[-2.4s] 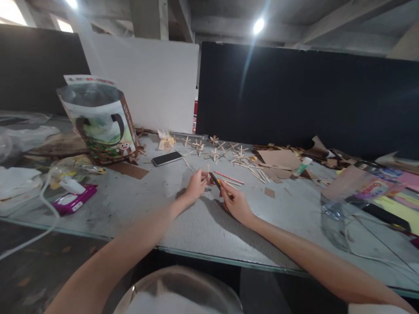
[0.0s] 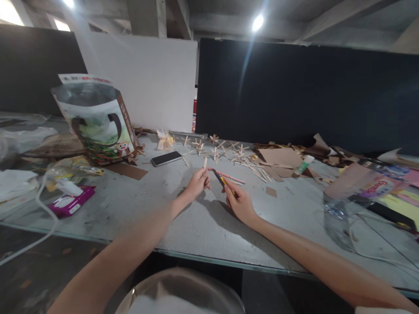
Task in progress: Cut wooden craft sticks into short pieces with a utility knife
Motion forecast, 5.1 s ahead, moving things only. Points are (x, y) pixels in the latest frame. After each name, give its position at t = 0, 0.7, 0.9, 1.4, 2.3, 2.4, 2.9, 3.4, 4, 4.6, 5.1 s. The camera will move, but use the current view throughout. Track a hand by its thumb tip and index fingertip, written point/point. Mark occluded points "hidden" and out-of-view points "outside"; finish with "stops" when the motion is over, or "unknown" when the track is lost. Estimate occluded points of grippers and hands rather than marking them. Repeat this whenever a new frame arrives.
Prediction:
yellow and black utility knife: (224, 183) (225, 183) (224, 183) (224, 183) (223, 186) (222, 186) (223, 191) (223, 192) (226, 184) (235, 178) (236, 178)
flat wooden craft stick: (204, 168) (211, 168) (211, 168) (212, 169) (212, 171) (212, 171) (211, 169) (210, 168) (207, 171) (222, 183) (223, 184)
left hand: (211, 168)/(211, 172) (214, 171)/(212, 180) (214, 172)/(212, 181) (211, 177)/(212, 183) (211, 177)/(210, 183) (211, 177)/(210, 183) (212, 176)/(211, 181) (214, 172)/(212, 181) (211, 168)/(206, 180) (223, 186)/(216, 193) (221, 186)/(218, 196)
right hand: (224, 187)/(219, 178) (225, 186)/(219, 176) (225, 186)/(219, 176) (226, 186)/(220, 177) (223, 188)/(217, 178) (223, 187)/(217, 178) (223, 185)/(217, 177) (224, 185)/(217, 178) (228, 182)/(222, 178) (228, 180)/(228, 185) (227, 180)/(232, 186)

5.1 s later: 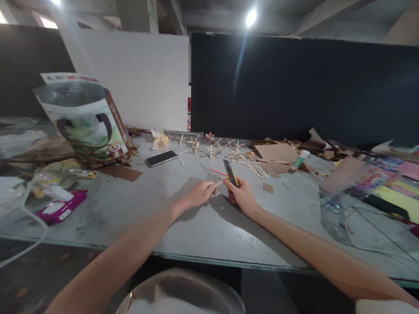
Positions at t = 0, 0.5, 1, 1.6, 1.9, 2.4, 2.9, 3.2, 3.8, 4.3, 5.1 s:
yellow and black utility knife: (232, 176) (232, 176) (234, 174) (221, 182) stops
flat wooden craft stick: (219, 183) (218, 184) (219, 186) (206, 168) (207, 169) (208, 170) (207, 170) (207, 169) (206, 166) (210, 166) (210, 169)
left hand: (217, 185)/(214, 195) (220, 185)/(217, 189) (223, 190)/(219, 192) (212, 173)/(207, 176) (212, 174)/(207, 177) (212, 176)/(208, 178) (211, 174)/(210, 174) (213, 173)/(210, 174) (212, 171)/(209, 172) (213, 171)/(212, 173) (213, 171)/(213, 175)
right hand: (222, 179)/(228, 184) (222, 180)/(227, 184) (225, 177)/(229, 182) (220, 187)/(216, 174) (219, 188)/(214, 175) (218, 189)/(214, 176) (221, 189)/(214, 176) (221, 194)/(213, 177) (220, 195)/(211, 180) (224, 192)/(219, 174) (223, 192)/(217, 175)

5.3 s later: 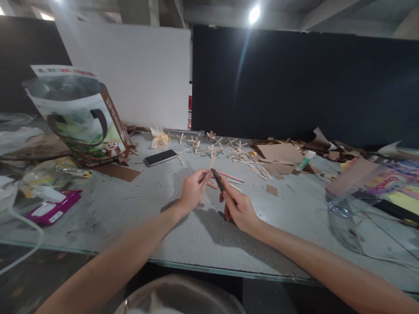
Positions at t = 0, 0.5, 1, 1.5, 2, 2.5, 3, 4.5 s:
yellow and black utility knife: (221, 186) (221, 189) (221, 192) (221, 186) (219, 189) (222, 191) (230, 179) (223, 183)
right hand: (224, 194)/(217, 177) (221, 192)/(216, 176) (220, 193)/(217, 176) (222, 193)/(216, 177) (218, 194)/(213, 177) (221, 187)/(214, 174) (226, 182)/(222, 178) (226, 188)/(219, 174)

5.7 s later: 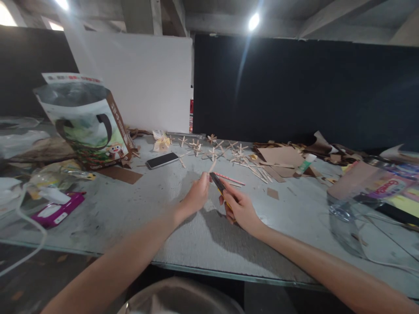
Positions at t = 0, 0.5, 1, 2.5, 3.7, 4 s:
flat wooden craft stick: (211, 172) (208, 171) (206, 170) (210, 172) (206, 170) (198, 167)
left hand: (210, 179)/(210, 184) (212, 174)/(209, 184) (208, 172)/(211, 181) (208, 182)/(210, 185) (205, 175)/(206, 181) (202, 168)/(201, 174)
right hand: (222, 191)/(217, 178) (218, 200)/(210, 181) (223, 191)/(219, 176) (222, 196)/(215, 180) (222, 193)/(218, 179) (222, 192)/(218, 178)

